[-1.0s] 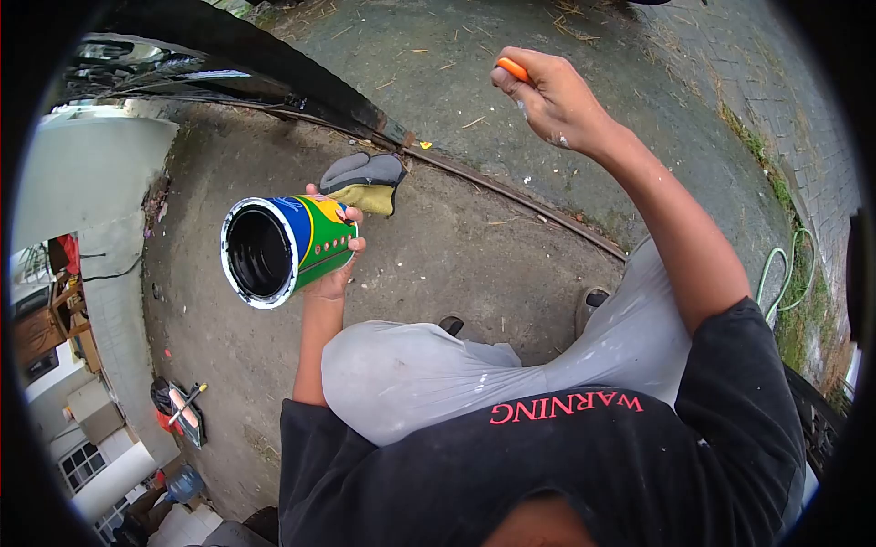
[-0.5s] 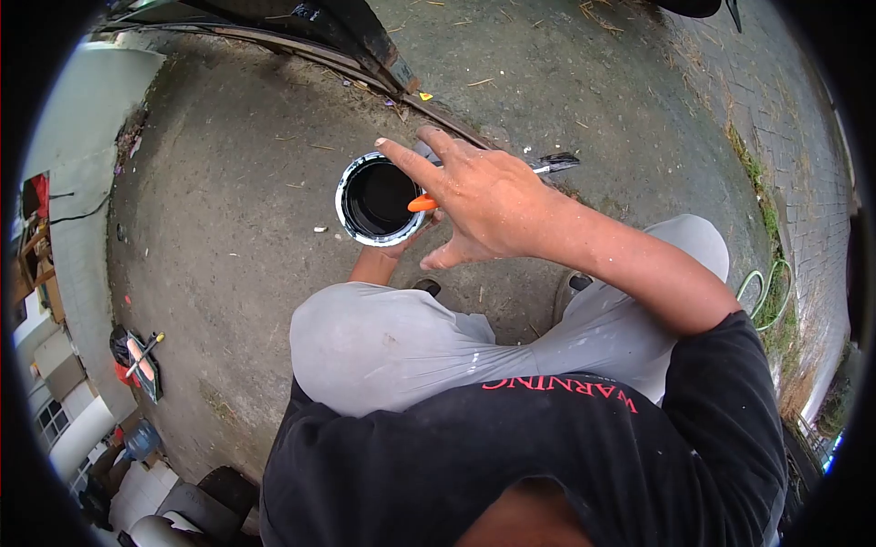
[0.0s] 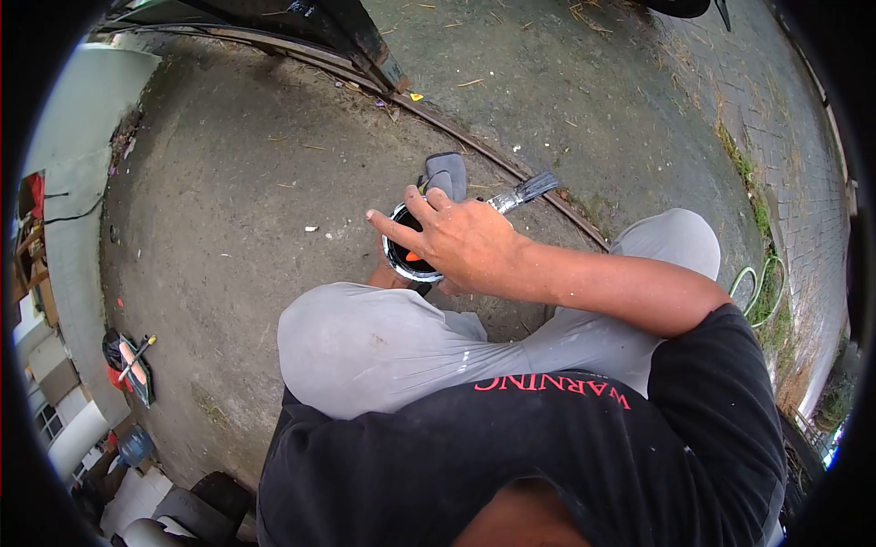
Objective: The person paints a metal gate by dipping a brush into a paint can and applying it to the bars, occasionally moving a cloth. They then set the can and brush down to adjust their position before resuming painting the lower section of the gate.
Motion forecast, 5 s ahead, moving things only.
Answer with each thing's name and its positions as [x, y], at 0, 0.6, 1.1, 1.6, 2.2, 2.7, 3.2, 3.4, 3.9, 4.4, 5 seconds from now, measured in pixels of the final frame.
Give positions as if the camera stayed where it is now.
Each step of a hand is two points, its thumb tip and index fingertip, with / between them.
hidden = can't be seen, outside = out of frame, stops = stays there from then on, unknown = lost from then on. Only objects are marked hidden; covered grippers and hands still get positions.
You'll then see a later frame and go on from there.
open green paint can: [415, 243] [434, 212] [465, 157] [459, 160] [471, 159] [467, 157] [469, 158] [470, 155] stops
orange-handled paintbrush: [493, 208] [497, 173] [511, 140] [500, 143] [514, 143] [517, 143] [519, 147] [518, 150] [502, 101] [517, 18] [494, 129]
gray and yellow cloth: [443, 175] [457, 165] [415, 196] stops
left hand: [379, 205]/[425, 197] [376, 196]/[405, 194] [267, 156]/[255, 128] unknown
right hand: [450, 278]/[375, 213] [463, 243]/[431, 180] [477, 165]/[465, 135] [471, 181]/[460, 138] [481, 165]/[473, 135] [486, 187]/[471, 131] [473, 186]/[468, 132] [467, 179]/[467, 129] [481, 104]/[495, 95] outside/[519, 17] [479, 106]/[492, 112]

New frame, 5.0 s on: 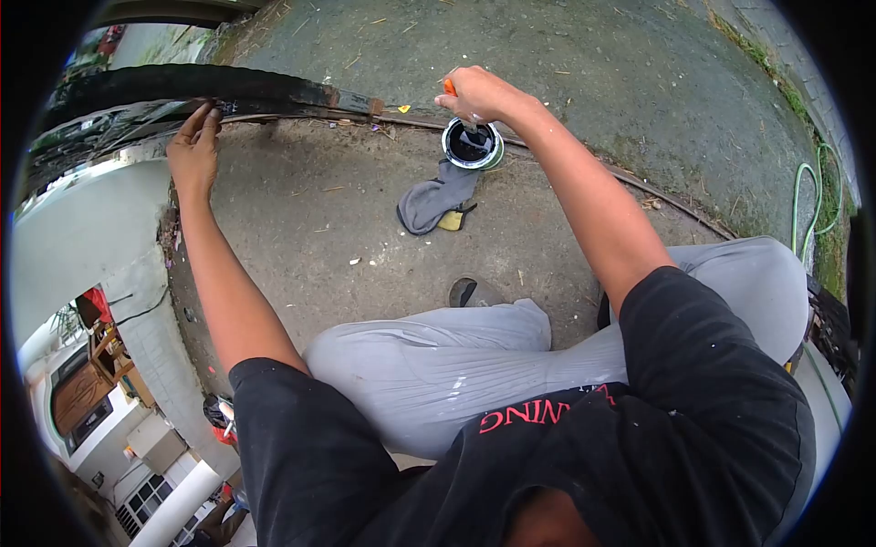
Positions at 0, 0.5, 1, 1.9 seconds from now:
orange-handled paintbrush: [464, 115] [455, 104] [467, 118] [472, 88]
right hand: [438, 101]/[457, 99] [434, 90]/[447, 89] [446, 112]/[457, 102] [468, 54]/[473, 67]

